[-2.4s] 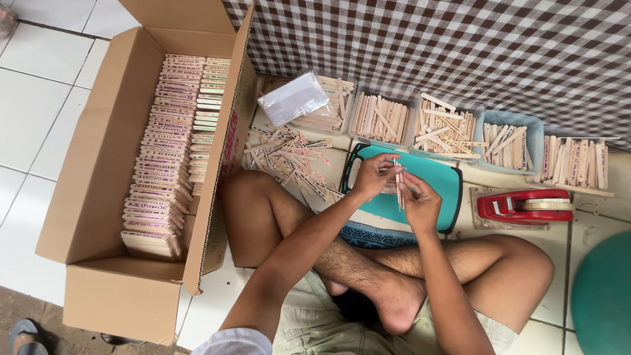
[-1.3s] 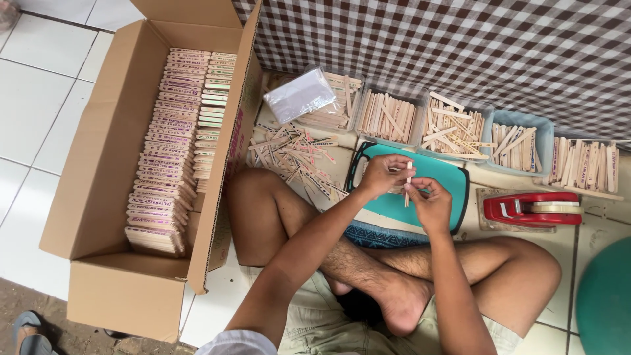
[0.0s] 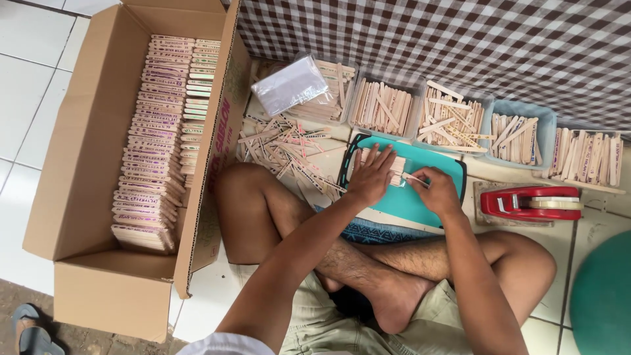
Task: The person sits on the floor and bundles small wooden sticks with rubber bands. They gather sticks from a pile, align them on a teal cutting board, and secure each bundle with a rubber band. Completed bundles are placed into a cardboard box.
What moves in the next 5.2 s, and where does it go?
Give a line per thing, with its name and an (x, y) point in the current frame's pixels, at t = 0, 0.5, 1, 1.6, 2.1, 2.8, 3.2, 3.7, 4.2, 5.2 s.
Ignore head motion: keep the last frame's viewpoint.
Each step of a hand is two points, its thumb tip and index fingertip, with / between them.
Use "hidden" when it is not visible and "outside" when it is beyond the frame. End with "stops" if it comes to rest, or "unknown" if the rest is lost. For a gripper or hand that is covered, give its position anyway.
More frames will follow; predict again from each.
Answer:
right hand: (408, 182)/(410, 176) (409, 182)/(409, 176) (410, 181)/(410, 175) (411, 178)/(411, 174) (410, 181)/(411, 178) (406, 181)/(408, 182) (406, 183)/(410, 184) (406, 184)/(409, 185) (430, 197)/(428, 191) (422, 181)/(418, 177)

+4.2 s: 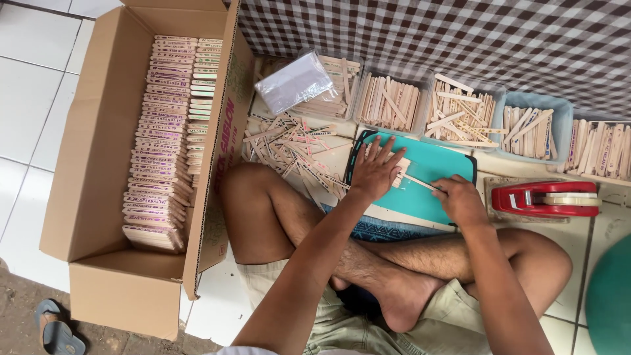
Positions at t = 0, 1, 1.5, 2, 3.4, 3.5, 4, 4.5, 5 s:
printed wooden stick: (420, 182) (403, 178) hidden hidden hidden hidden hidden hidden hidden
printed wooden stick: hidden hidden hidden (348, 156) (419, 177) (418, 178) (419, 180) (415, 178) (424, 179)
left hand: (399, 167)/(404, 150) (399, 168)/(404, 147) (387, 161)/(383, 145) (367, 164)/(366, 157) (407, 168)/(405, 151) (407, 169)/(405, 152) (405, 172)/(408, 156) (405, 171)/(406, 155) (394, 164)/(403, 149)
right hand: (433, 192)/(431, 186) (424, 176)/(420, 171) (332, 181)/(329, 172) (355, 166)/(354, 162) (416, 177)/(414, 175) (415, 177)/(413, 177) (416, 179)/(415, 177) (413, 178)/(412, 178) (442, 186)/(442, 182)

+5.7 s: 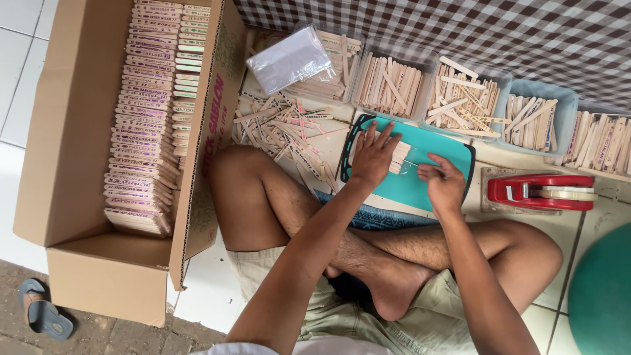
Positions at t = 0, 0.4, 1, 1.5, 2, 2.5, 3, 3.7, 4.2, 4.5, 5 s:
printed wooden stick: hidden hidden hidden (306, 158) (437, 169) (425, 171) (424, 171) (420, 171) stops
left hand: (389, 152)/(399, 137) (391, 149)/(400, 136) (407, 152)/(410, 134) (408, 152)/(411, 136) (407, 154)/(410, 138) (411, 158)/(411, 142) (411, 160)/(412, 146) (408, 163)/(411, 149) stops
right hand: (431, 169)/(429, 155) (416, 163)/(414, 145) (304, 156)/(306, 154) (309, 164)/(309, 159) (435, 166)/(435, 169) (420, 171)/(419, 164) (419, 170)/(418, 165) (417, 170)/(416, 169) stops

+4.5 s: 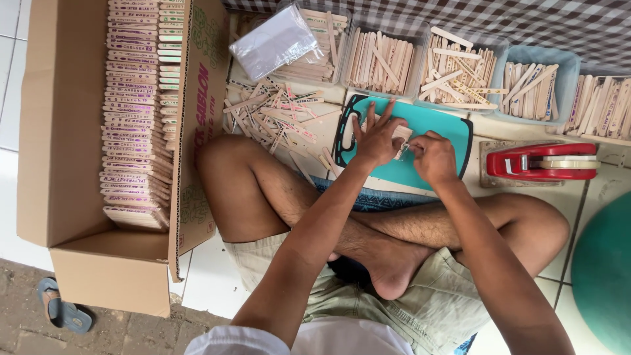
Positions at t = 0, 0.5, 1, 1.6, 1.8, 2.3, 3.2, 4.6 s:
left hand: (402, 141)/(405, 127) (401, 144)/(405, 129) (400, 145)/(405, 130) (401, 146)/(404, 130) (401, 143)/(404, 127) (400, 138)/(370, 109) (395, 142)/(379, 105) (394, 142)/(374, 105)
right hand: (412, 148)/(410, 148) (410, 148)/(410, 148) (407, 148)/(407, 152) (410, 150)/(408, 153) (411, 153)/(408, 155) (432, 176)/(431, 173) (397, 161)/(400, 160) (398, 153)/(401, 143)

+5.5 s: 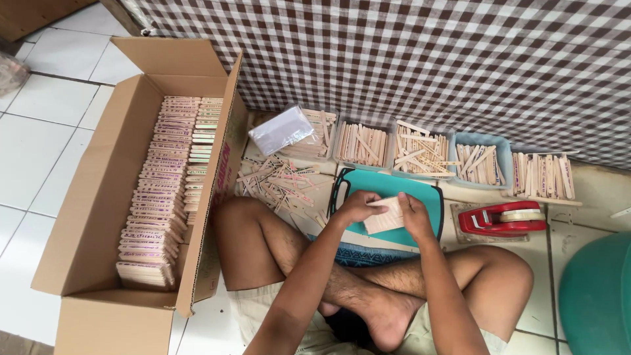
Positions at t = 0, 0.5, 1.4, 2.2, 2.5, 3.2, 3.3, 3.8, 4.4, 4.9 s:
clear plastic packet of wooden sticks: (384, 215) (385, 214) (381, 221) (383, 215) (381, 217) (392, 198) (392, 198) (392, 197) (390, 188) (395, 189)
left hand: (389, 208)/(384, 205) (393, 204)/(388, 203) (394, 204)/(386, 210) (380, 185)/(384, 189) (379, 183)/(382, 190) (383, 184)/(378, 175) (384, 185)/(381, 174) (381, 185)/(383, 171) (379, 179)/(384, 174) (385, 181)/(391, 176)
right hand: (402, 193)/(394, 202) (391, 195)/(392, 200) (399, 195)/(404, 215) (398, 189)/(393, 208) (400, 187)/(399, 210) (403, 187)/(419, 189) (402, 186)/(417, 187) (403, 188)/(414, 183) (405, 186)/(409, 185) (414, 190)/(415, 191)

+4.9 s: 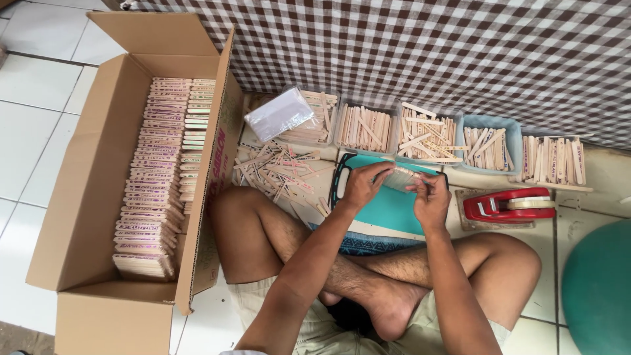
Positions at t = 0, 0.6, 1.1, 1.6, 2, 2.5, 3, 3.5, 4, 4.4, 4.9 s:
clear plastic packet of wooden sticks: (400, 178) (399, 178) (402, 176) (398, 178) (385, 201) (383, 209) (396, 185) (395, 183) (396, 176) stops
left hand: (390, 170)/(397, 166) (389, 168)/(395, 165) (392, 168)/(390, 161) (393, 172)/(392, 167) (391, 175)/(391, 180) (387, 178)/(388, 182) (388, 168)/(376, 162) (390, 166)/(389, 158) stops
right hand: (420, 179)/(421, 180) (417, 175)/(419, 173) (420, 174)/(423, 172) (407, 177)/(414, 169) (400, 179)/(396, 192) (397, 183)/(395, 194) (408, 178)/(423, 172) (410, 178)/(419, 170) (412, 174)/(418, 170) stops

